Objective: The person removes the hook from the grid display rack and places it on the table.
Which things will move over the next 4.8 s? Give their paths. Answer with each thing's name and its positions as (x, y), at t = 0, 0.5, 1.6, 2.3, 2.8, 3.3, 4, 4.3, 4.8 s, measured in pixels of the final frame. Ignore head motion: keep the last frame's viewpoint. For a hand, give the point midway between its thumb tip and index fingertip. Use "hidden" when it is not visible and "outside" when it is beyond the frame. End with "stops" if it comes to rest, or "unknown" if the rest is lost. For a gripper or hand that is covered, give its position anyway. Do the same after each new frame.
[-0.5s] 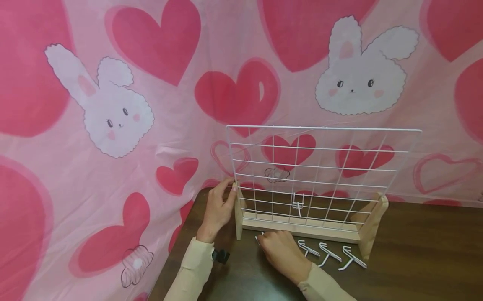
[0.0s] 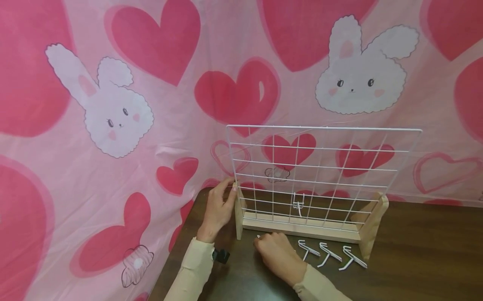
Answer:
white metal hook: (258, 237) (255, 244) (255, 249) (256, 249) (260, 253) stops
right hand: (262, 250) (259, 257) (261, 266) (254, 270) (266, 253) (271, 240) (280, 224) (285, 218) (291, 215)

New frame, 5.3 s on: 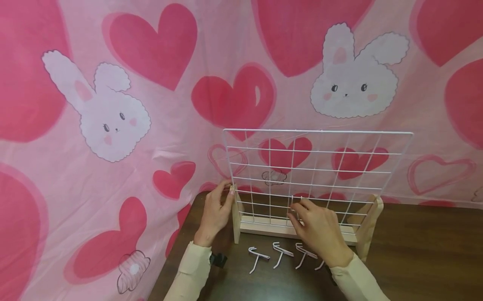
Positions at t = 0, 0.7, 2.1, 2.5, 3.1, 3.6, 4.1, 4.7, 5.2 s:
white metal hook: (296, 206) (296, 205) (298, 202) (294, 205) (290, 228) (292, 249) (294, 256) (293, 262) (290, 268)
right hand: (292, 214) (298, 214) (299, 207) (295, 211) (291, 237) (295, 262) (300, 268) (300, 276) (298, 282)

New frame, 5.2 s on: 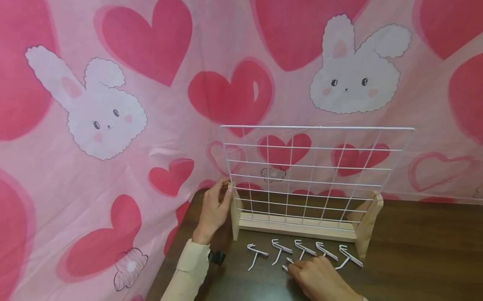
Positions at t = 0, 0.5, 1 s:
right hand: (297, 279) (296, 287) (296, 291)

